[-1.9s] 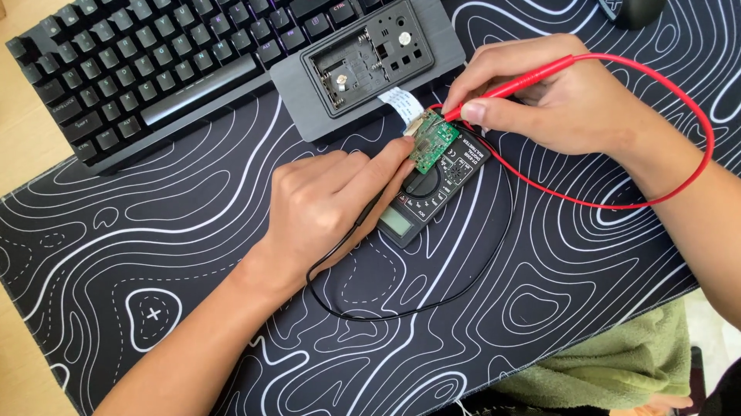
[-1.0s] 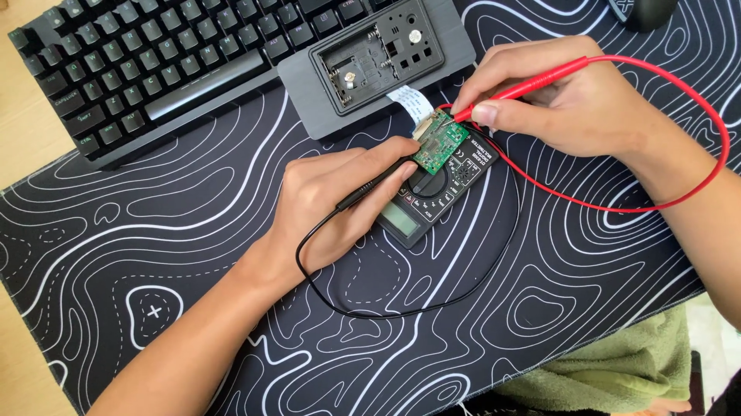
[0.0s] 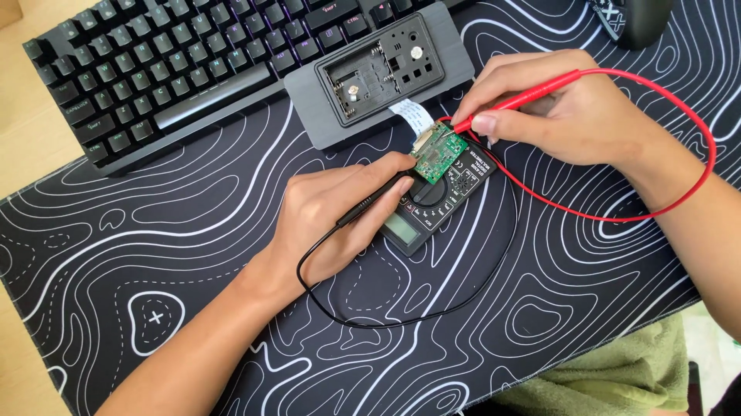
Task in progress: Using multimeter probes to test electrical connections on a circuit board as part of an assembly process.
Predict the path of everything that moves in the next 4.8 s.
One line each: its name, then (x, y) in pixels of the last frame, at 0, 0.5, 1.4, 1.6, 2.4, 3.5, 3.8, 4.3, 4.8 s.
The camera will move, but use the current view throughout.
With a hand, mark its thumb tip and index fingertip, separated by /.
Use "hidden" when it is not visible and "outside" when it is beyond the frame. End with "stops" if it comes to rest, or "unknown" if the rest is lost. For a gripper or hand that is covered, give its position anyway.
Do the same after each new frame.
black multimeter probe: (374, 196) (376, 195) (374, 195) (374, 195) (374, 195) (374, 192) (375, 188) (376, 189) (372, 181)

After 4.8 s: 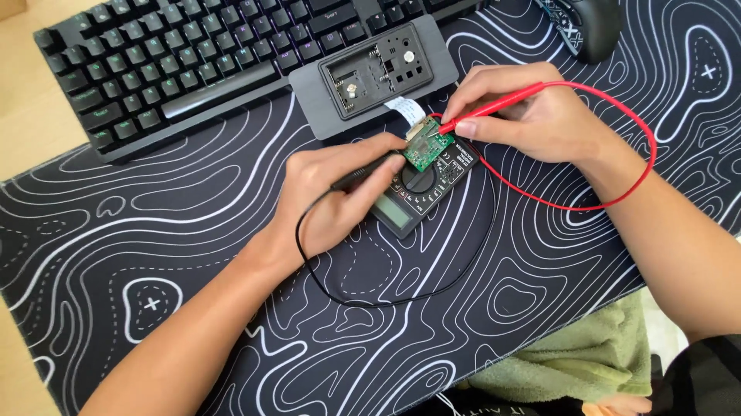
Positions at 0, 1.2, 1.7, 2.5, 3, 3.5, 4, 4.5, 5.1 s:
left hand: (399, 164)/(404, 142) (389, 153)/(400, 138) (388, 152)/(402, 137) (390, 153)/(402, 137) stops

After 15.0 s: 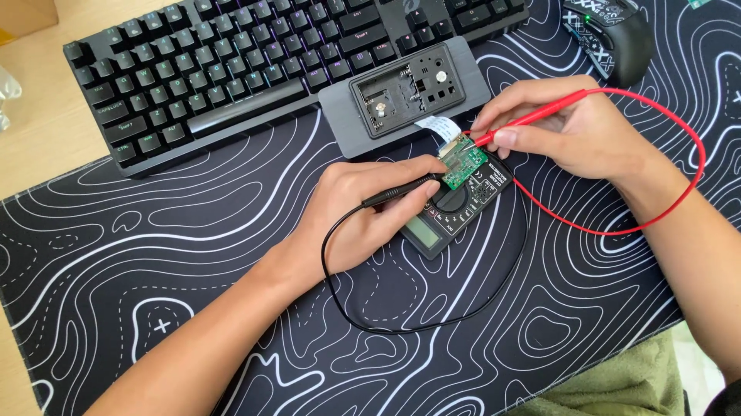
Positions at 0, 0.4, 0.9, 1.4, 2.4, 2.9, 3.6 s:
right hand: (494, 140)/(477, 124) (497, 137)/(479, 126) (495, 143)/(481, 137) (492, 141)/(480, 134) (487, 146)/(475, 141) (491, 141)/(478, 136) (489, 144)/(480, 138)

